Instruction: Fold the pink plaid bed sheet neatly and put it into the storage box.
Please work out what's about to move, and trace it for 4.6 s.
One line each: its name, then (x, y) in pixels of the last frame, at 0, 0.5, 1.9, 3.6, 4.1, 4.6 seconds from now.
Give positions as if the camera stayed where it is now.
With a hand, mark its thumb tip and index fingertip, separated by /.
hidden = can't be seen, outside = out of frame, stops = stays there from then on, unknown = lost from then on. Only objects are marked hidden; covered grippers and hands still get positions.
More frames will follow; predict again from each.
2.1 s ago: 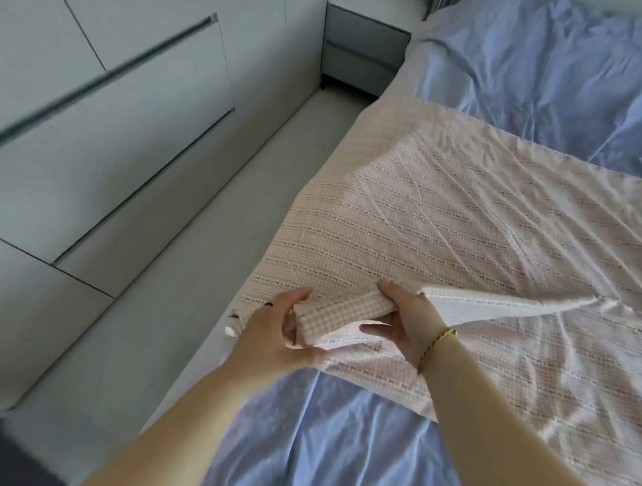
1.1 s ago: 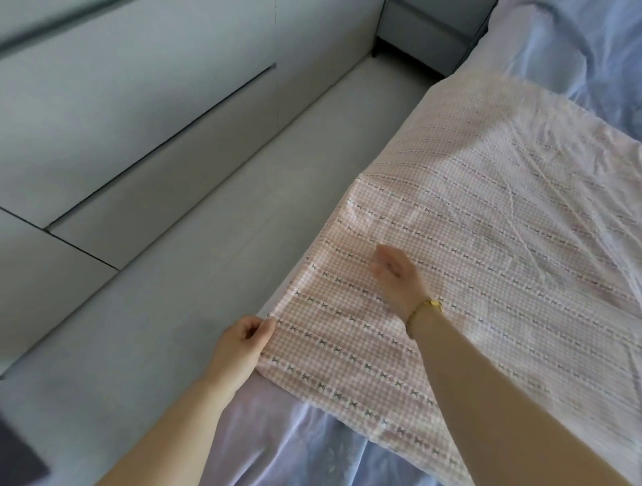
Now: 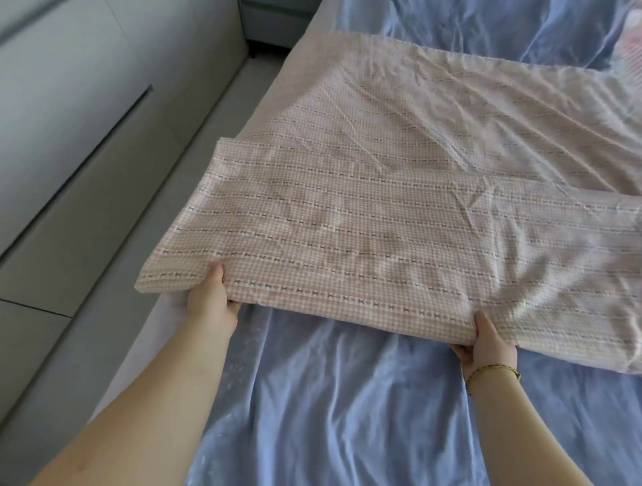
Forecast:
pink plaid bed sheet: (431, 195) (422, 268) (534, 386) (631, 422) outside (620, 284)
left hand: (221, 256)/(229, 253) (178, 365)/(191, 350) outside outside outside outside/(640, 252)
right hand: (471, 308)/(472, 313) (490, 411)/(479, 420) outside outside outside outside

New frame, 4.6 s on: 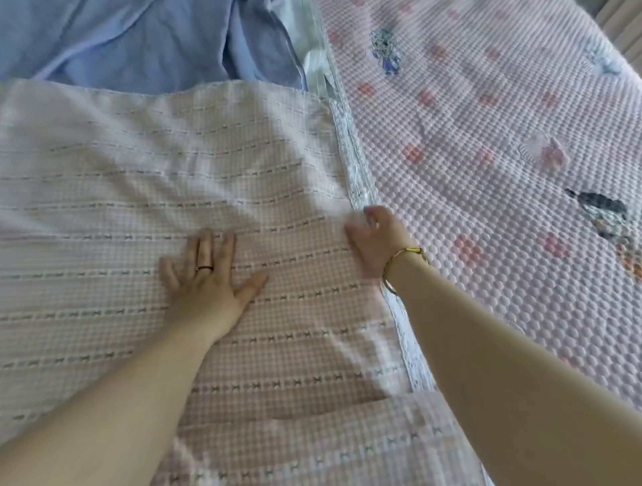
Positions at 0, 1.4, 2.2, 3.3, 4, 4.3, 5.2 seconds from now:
pink plaid bed sheet: (150, 291) outside hidden outside (2, 239) (9, 239) outside
left hand: (265, 264)/(226, 224) outside unknown
right hand: (348, 217)/(360, 206) outside outside outside (367, 356)/(369, 368) (353, 261)/(412, 252) (409, 333)/(418, 346)

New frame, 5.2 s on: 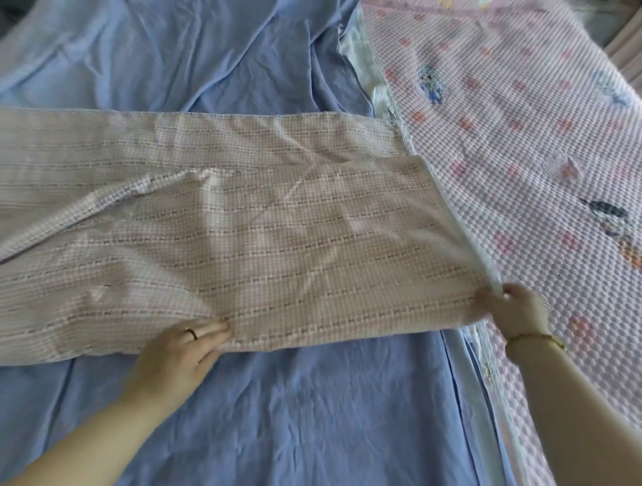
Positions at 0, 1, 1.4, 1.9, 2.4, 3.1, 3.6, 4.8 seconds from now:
pink plaid bed sheet: (221, 230) (208, 241) (191, 326) (203, 432) (143, 429) outside outside outside
left hand: (227, 326)/(224, 330) (143, 366)/(168, 323) outside outside outside outside outside outside
right hand: (474, 284)/(478, 294) (382, 301)/(382, 303) unknown

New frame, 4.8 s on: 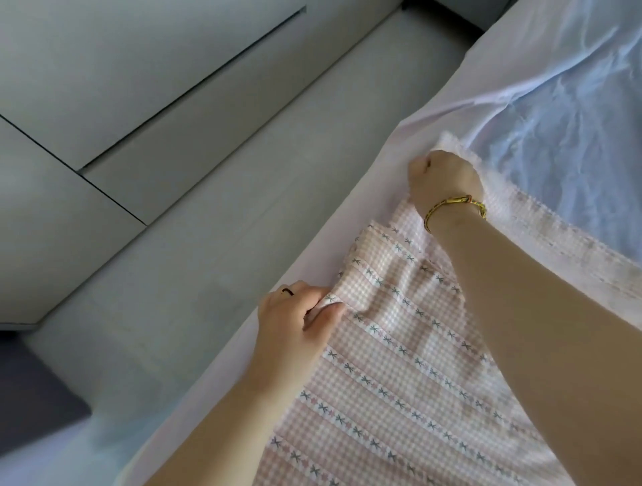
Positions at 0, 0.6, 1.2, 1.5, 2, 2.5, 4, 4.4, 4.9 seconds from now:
pink plaid bed sheet: (461, 381) (511, 382) (574, 420) (613, 451) outside (600, 371) outside (537, 485) outside
left hand: (348, 297)/(340, 326) (352, 271)/(342, 264) (371, 254)/(349, 233) (448, 271)/(444, 232) (461, 236)/(438, 209) (454, 158)/(437, 131) (308, 412)/(304, 411) outside outside
right hand: (428, 160)/(422, 182) (421, 255)/(436, 275) (540, 300)/(530, 328) (620, 364)/(625, 411) (527, 305)/(521, 299) (508, 309)/(521, 290) outside outside outside

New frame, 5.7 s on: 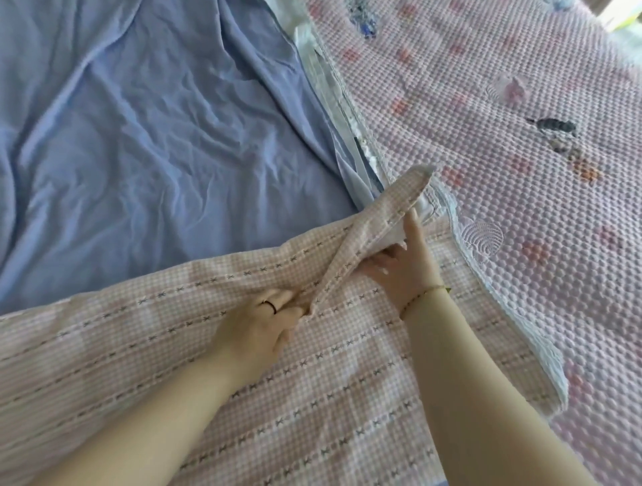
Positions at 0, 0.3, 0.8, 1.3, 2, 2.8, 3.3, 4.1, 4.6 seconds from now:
pink plaid bed sheet: (201, 346) (202, 345) (178, 359) (233, 364) (233, 364) outside outside (193, 412) (235, 406)
left hand: (291, 321)/(301, 308) (301, 338)/(296, 326) (280, 302)/(267, 268) (213, 305)/(199, 283) outside outside outside (107, 421)/(72, 369) (126, 445)/(118, 368)
right hand: (402, 208)/(375, 226) (382, 195)/(399, 213) (453, 261)/(454, 259) (299, 298)/(312, 245) (230, 321)/(243, 270) outside unknown

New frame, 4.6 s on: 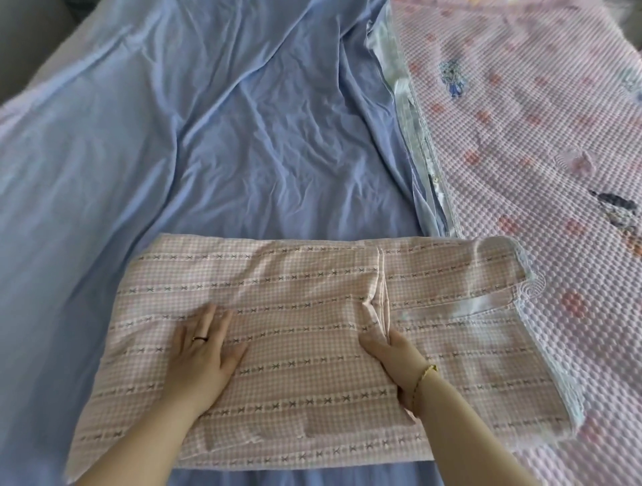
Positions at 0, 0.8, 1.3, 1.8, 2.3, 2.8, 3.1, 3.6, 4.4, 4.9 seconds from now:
pink plaid bed sheet: (306, 346) (305, 349) (266, 345) (266, 351) (261, 351) (327, 349) (332, 351) (352, 345) (355, 343) (362, 349)
left hand: (243, 340)/(229, 297) (216, 243)/(191, 250) (140, 279)/(133, 261) (154, 313)/(152, 269) (167, 305)/(154, 269) (315, 318)/(300, 275) (321, 321)/(303, 282) (327, 326)/(312, 285) (286, 319)/(250, 280) (329, 305)/(319, 286)
right hand: (354, 335)/(355, 332) (349, 356)/(351, 360) (252, 349)/(259, 356) (250, 375)/(257, 382) (264, 328)/(265, 334) (482, 314)/(477, 313) (464, 333)/(463, 347) (515, 359)/(528, 369) (513, 358)/(527, 354) (541, 416)/(558, 436)

